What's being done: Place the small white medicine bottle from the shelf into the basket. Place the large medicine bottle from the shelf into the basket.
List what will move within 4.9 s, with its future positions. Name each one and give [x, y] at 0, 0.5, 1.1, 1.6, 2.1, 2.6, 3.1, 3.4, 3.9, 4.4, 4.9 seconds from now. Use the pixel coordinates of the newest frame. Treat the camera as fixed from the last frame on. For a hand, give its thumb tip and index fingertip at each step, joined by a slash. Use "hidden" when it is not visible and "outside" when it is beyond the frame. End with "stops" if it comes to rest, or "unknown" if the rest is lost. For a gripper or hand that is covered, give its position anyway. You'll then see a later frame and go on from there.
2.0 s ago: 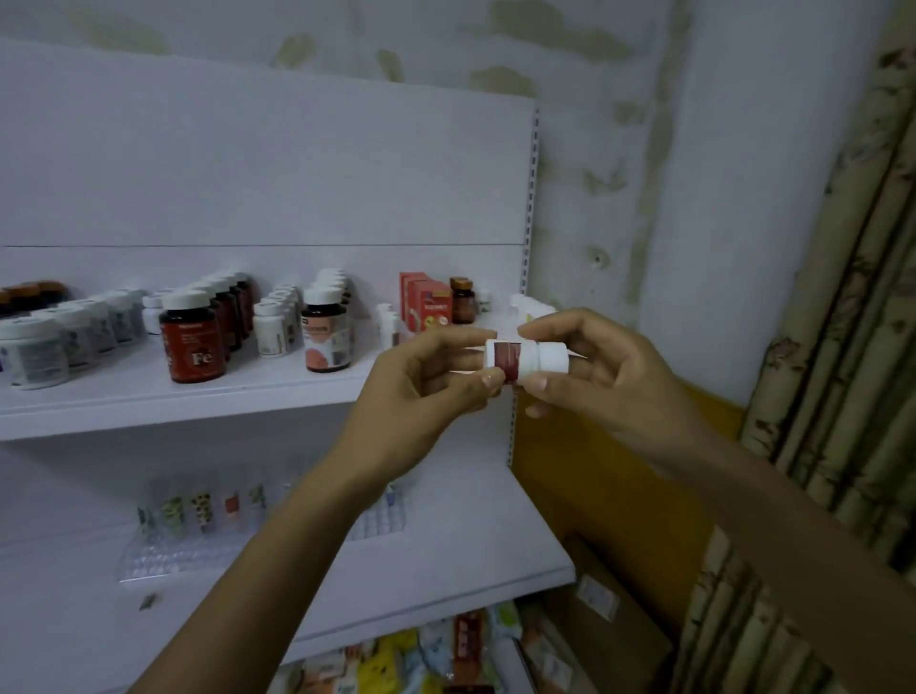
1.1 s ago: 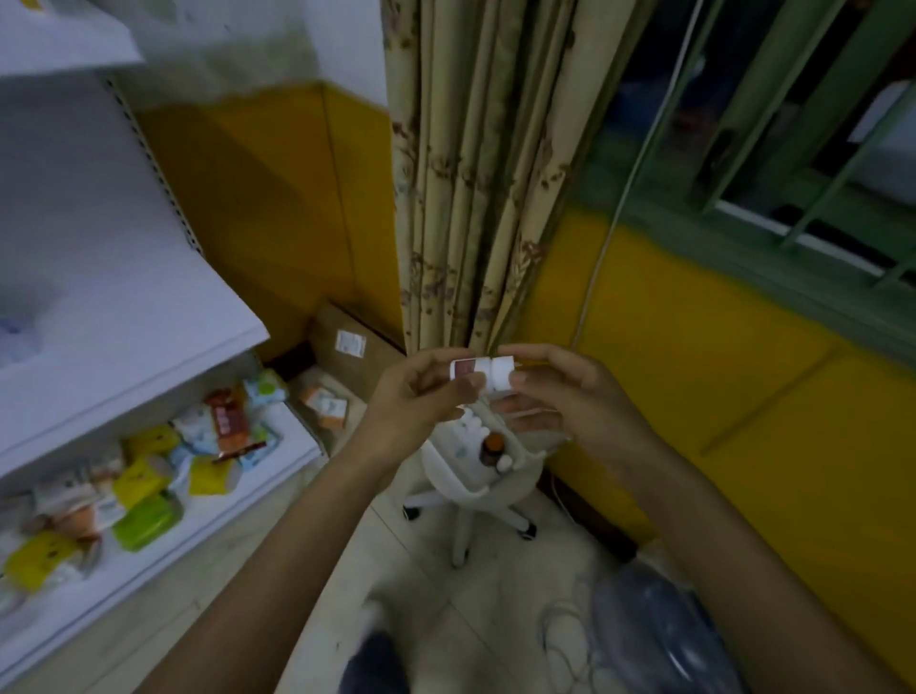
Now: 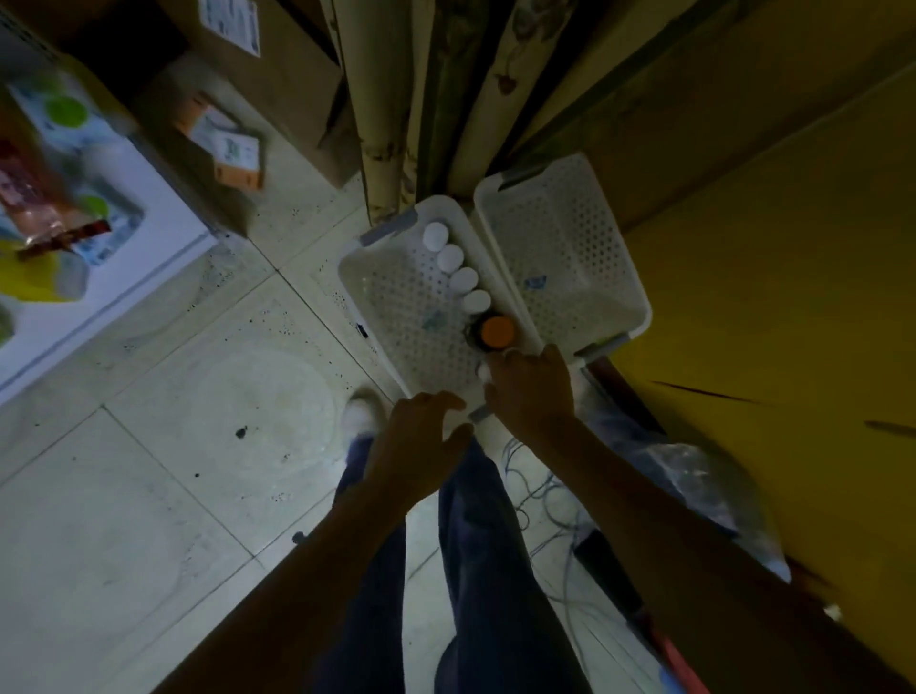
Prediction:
left hand: [469, 412]/[463, 392] [472, 394]/[473, 381] [487, 380]/[478, 364] [152, 441]/outside unknown
right hand: [497, 405]/[502, 396] [495, 396]/[501, 397] [518, 385]/[542, 329] [190, 480]/[103, 292] unknown

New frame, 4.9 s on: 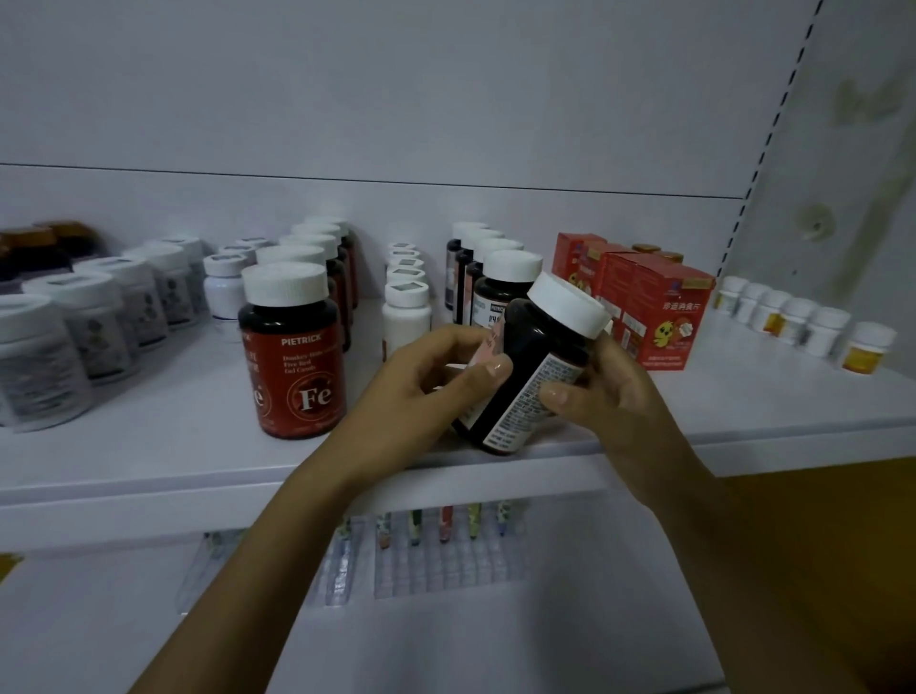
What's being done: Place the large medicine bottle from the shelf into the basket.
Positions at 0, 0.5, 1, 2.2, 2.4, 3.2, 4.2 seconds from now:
large dark bottle with pink and white label: [530, 365] [522, 358] outside hidden hidden outside outside
left hand: [502, 364]/[511, 352] [489, 348]/[504, 312] outside unknown
right hand: [547, 391]/[538, 323] [492, 403]/[536, 314] outside unknown

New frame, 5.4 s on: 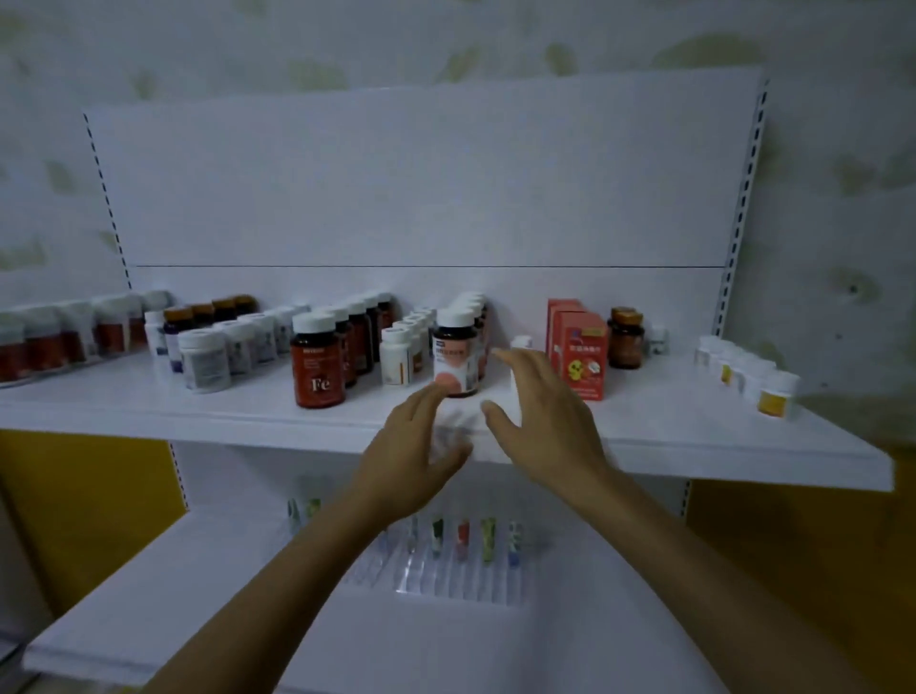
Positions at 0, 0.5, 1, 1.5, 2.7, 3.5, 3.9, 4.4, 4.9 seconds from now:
large dark bottle with pink and white label: [455, 352] [453, 349] [438, 342] [435, 357] [430, 364] [452, 354] [451, 353] [443, 330] [443, 330]
large dark bottle with pink and white label: [462, 306] [462, 306] [462, 306] [462, 306] [462, 306] [457, 311] [454, 294] [428, 329] [436, 361]
left hand: [473, 441]/[451, 374] [432, 388]/[429, 365] [411, 369]/[436, 365] [418, 401]/[435, 366] [418, 410]/[426, 352] [466, 383]/[454, 345] [466, 380]/[451, 331] [397, 335]/[391, 298] [407, 370]/[409, 336]
right hand: [484, 398]/[494, 344] [436, 368]/[475, 317] [459, 362]/[458, 345] [433, 361]/[455, 336] [428, 368]/[455, 342] [442, 294]/[476, 308] [446, 265]/[472, 279] [470, 330]/[461, 310] [450, 378]/[459, 335]

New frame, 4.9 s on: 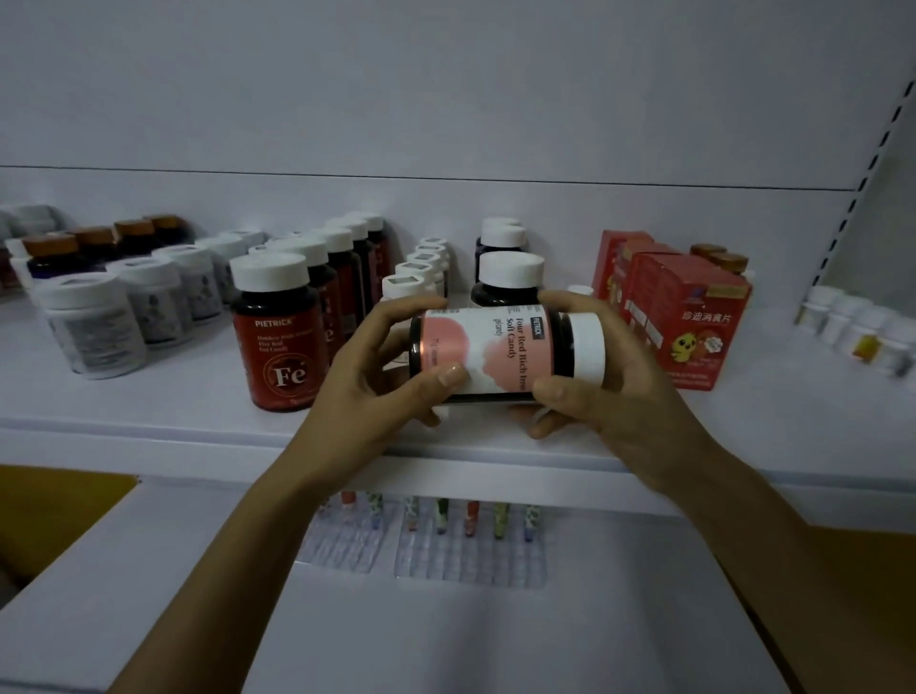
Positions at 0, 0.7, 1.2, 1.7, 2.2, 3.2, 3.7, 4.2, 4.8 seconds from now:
large dark bottle with pink and white label: [505, 353] [518, 366] [513, 364] [513, 363] [509, 362] [515, 178] [507, 249] stops
large dark bottle with pink and white label: [501, 239] [501, 239] [501, 239] [501, 239] [501, 239] hidden hidden [498, 240] [511, 145]
left hand: [452, 371]/[445, 302] [460, 379]/[463, 299] [458, 371]/[466, 304] [456, 386]/[460, 302] [460, 370]/[456, 288] [540, 362]/[501, 288] [535, 364]/[501, 300] [531, 349]/[486, 277] [506, 309]/[452, 258]
right hand: [535, 389]/[535, 301] [548, 378]/[533, 324] [541, 371]/[533, 324] [536, 361]/[531, 326] [544, 365]/[530, 324] [497, 126]/[541, 129] [478, 230]/[521, 245] [470, 215]/[527, 228] [552, 112]/[572, 100]

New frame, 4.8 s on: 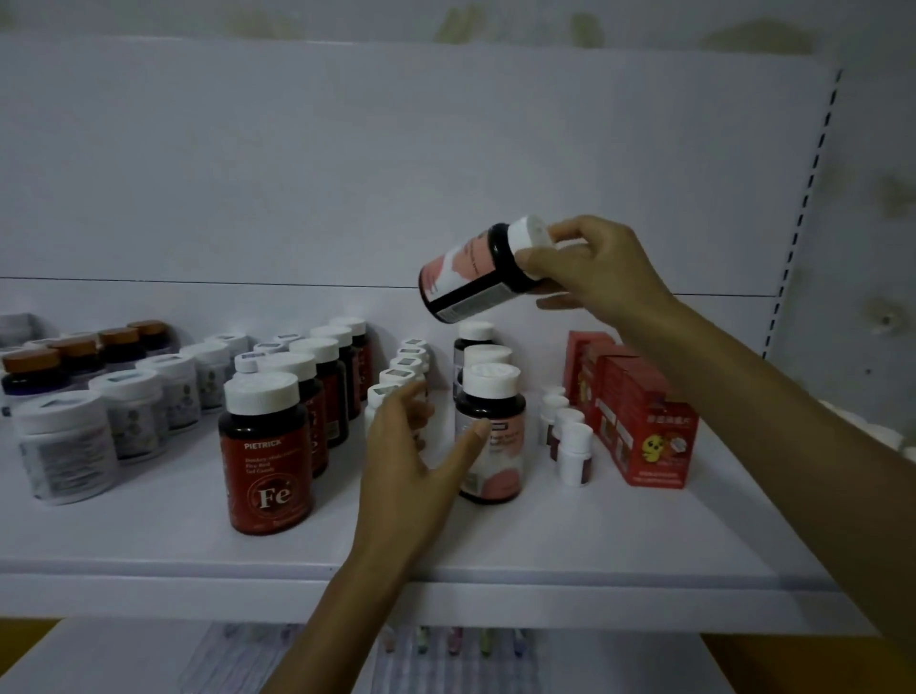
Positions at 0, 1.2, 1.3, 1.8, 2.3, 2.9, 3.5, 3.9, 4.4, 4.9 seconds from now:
large dark bottle with pink and white label: [484, 270] [548, 485] [553, 481] [560, 484] [546, 490] [541, 473] [514, 273] [491, 320] [480, 341] [481, 338]
left hand: [488, 425]/[435, 374] [487, 485]/[490, 438] [488, 497]/[486, 431] [497, 534]/[493, 415] [491, 535]/[494, 425] [482, 514]/[482, 413] [513, 498]/[478, 385] [510, 485]/[455, 384] [498, 476]/[459, 401] [487, 473]/[457, 406]
right hand: [518, 254]/[533, 241] [585, 485]/[556, 464] [585, 508]/[565, 449] [616, 511]/[565, 448] [592, 525]/[568, 442] [605, 503]/[577, 436] [532, 255]/[550, 242] [458, 297]/[503, 306] [456, 331]/[505, 337] [466, 322]/[504, 332]

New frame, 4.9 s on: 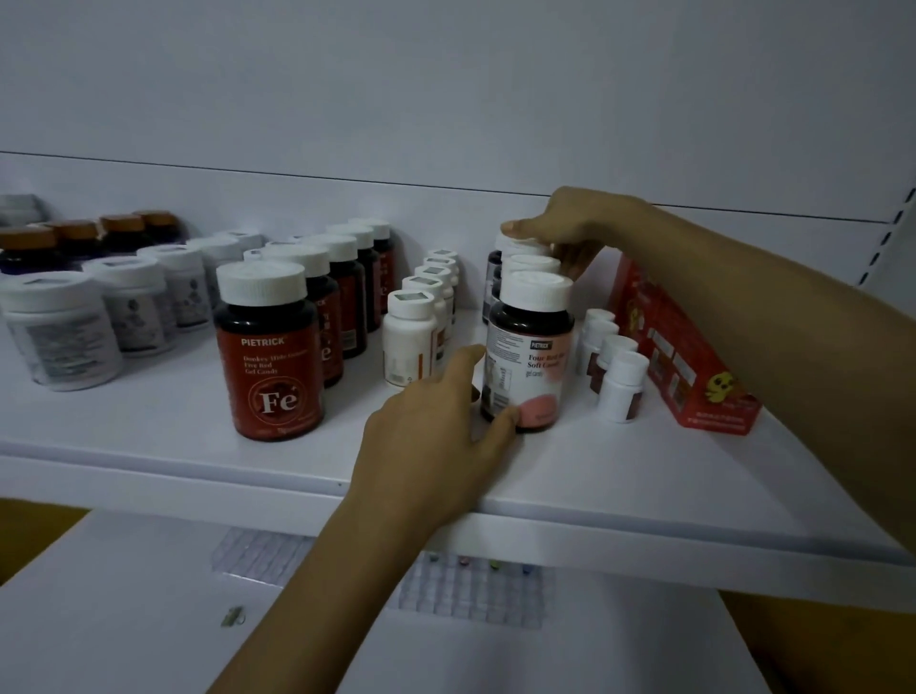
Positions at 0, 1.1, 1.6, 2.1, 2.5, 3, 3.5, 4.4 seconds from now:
large dark bottle with pink and white label: [504, 250] hidden hidden [755, 516] [737, 509] [701, 499] outside hidden
left hand: [521, 398]/[491, 320] [454, 333]/[489, 323] [540, 442]/[536, 381] [539, 442]/[539, 379] [534, 464]/[533, 369] [537, 480]/[538, 368] outside/[613, 538] unknown
right hand: [506, 228]/[548, 245] [666, 242]/[630, 208] [682, 424]/[598, 396] [613, 484]/[620, 380] [611, 436]/[609, 402] [599, 449]/[610, 397] [675, 661]/[751, 565] unknown

